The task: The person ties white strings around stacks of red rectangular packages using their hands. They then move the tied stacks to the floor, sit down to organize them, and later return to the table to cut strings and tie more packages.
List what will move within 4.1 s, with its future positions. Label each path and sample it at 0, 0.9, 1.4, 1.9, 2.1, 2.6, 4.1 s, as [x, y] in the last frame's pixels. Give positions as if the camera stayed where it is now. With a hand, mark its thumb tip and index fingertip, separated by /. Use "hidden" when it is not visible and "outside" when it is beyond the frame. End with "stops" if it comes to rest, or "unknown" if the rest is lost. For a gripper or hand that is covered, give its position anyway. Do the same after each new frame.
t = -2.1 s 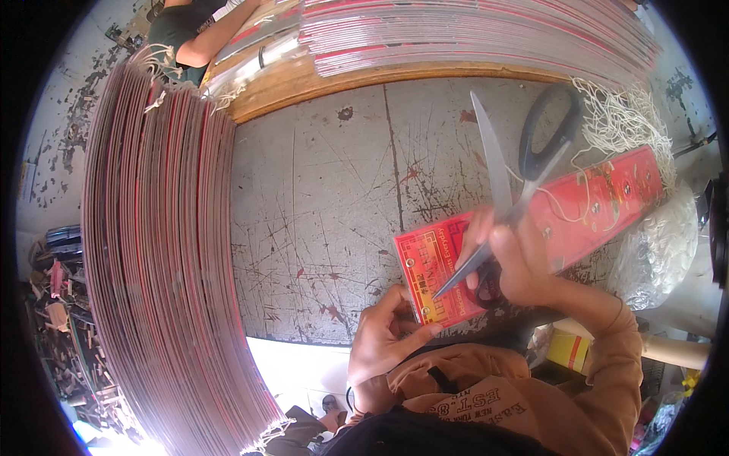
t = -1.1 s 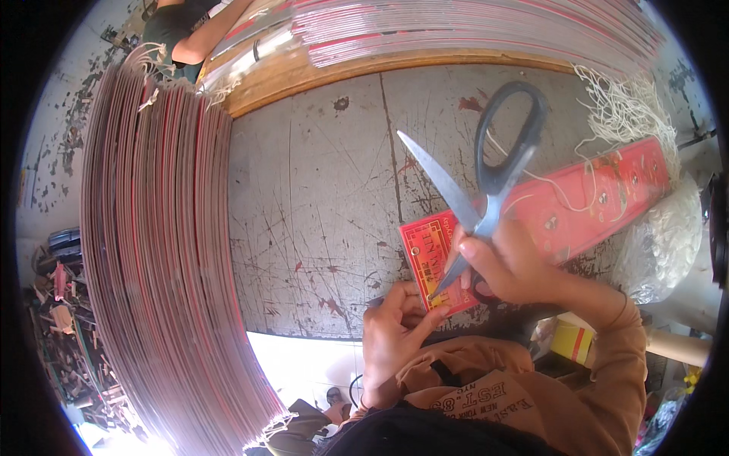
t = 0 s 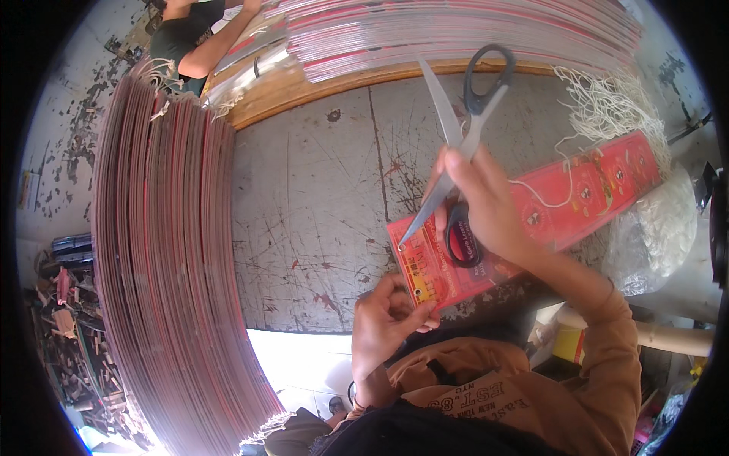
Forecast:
black-handled scissors: [464, 154] [459, 158] [452, 170] [434, 214] [445, 215] [462, 183] [370, 152]
white string: [535, 194] [535, 194] [535, 194] [535, 194] [535, 194] [535, 194] [462, 136]
left hand: [427, 300]/[419, 286] [398, 269]/[408, 257] [398, 270]/[405, 253] [398, 276]/[399, 253] [401, 270]/[401, 249] [400, 271]/[396, 256] [409, 301]/[422, 264]
right hand: [448, 161]/[438, 173] [448, 157]/[444, 175] [438, 174]/[434, 185] [413, 229]/[413, 215] [419, 234]/[420, 219] [442, 192]/[433, 192] [469, 138]/[466, 124]

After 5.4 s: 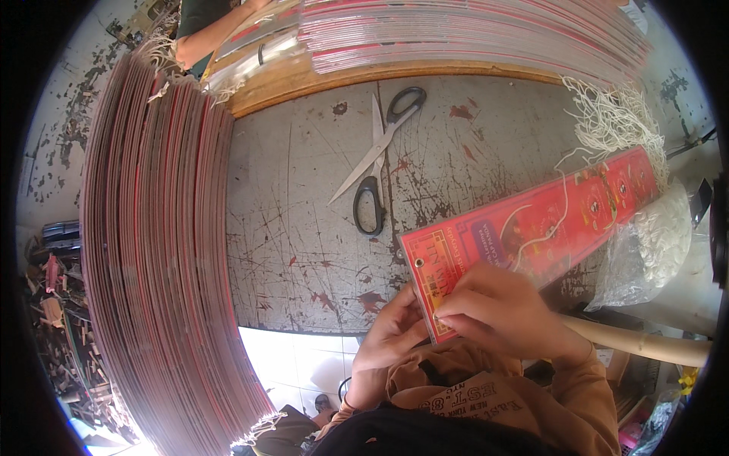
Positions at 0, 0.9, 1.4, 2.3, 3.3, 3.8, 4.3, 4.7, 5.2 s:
long red package stack: [541, 236] [558, 240] [559, 242] [552, 242] [554, 240] [550, 240] stops
white string: [530, 244] [423, 328] [540, 269] [534, 297] [445, 314] [434, 305] [435, 328] stops
left hand: [433, 326]/[436, 278] [361, 316]/[359, 317] [430, 303]/[408, 258] [432, 295]/[413, 269] [419, 299]/[414, 266] [420, 299]/[412, 264] [417, 295]/[422, 256] [413, 282]/[422, 267] [415, 280]/[425, 271]
right hand: [452, 320]/[451, 312] [467, 339]/[454, 319] [463, 343]/[449, 322] [666, 218]/[662, 240] [458, 288]/[464, 278] [458, 300]/[454, 278] [447, 297]/[450, 285] [435, 281]/[452, 275] [432, 279]/[453, 278]

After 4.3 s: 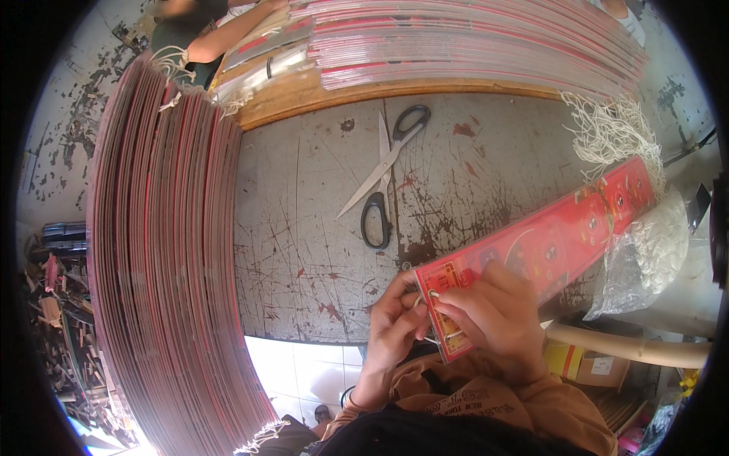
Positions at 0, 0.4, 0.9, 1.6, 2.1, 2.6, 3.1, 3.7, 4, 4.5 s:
white string: [439, 337] [439, 339] [441, 340] [442, 346] [432, 287] [428, 319] [430, 301] [432, 291] [430, 324] [456, 319]
left hand: [421, 306]/[425, 269] [417, 294]/[426, 280] [419, 292]/[428, 284] [421, 300]/[426, 293] [373, 339]/[370, 338] [436, 374]/[421, 370] [426, 378]/[457, 337] [412, 404]/[454, 330] [402, 410]/[392, 305] [387, 366]/[359, 312]
right hand: [450, 308]/[453, 296] [438, 293]/[455, 287] [436, 291]/[456, 290] [435, 308]/[459, 301] [467, 337]/[481, 253] [463, 357]/[456, 326] [453, 362]/[460, 352] [439, 359]/[444, 354] [436, 368]/[447, 356] [539, 311]/[536, 301]

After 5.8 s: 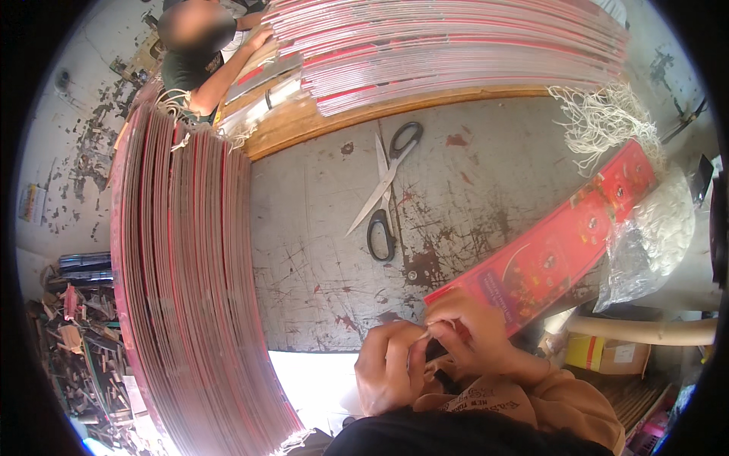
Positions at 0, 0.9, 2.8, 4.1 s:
black-handled scissors: [385, 182] [385, 182] [385, 182] [356, 223]
long red package stack: [546, 260] [542, 259] [500, 219] [442, 145]
white string: [428, 333] [424, 329] [309, 293] [278, 173]
left hand: [420, 339]/[419, 331] [418, 330]/[399, 311] [321, 308]/[331, 281] [351, 278]/[333, 271]
right hand: [429, 329]/[429, 322] [426, 332]/[426, 320] [437, 385]/[449, 375] [466, 314]/[459, 285]

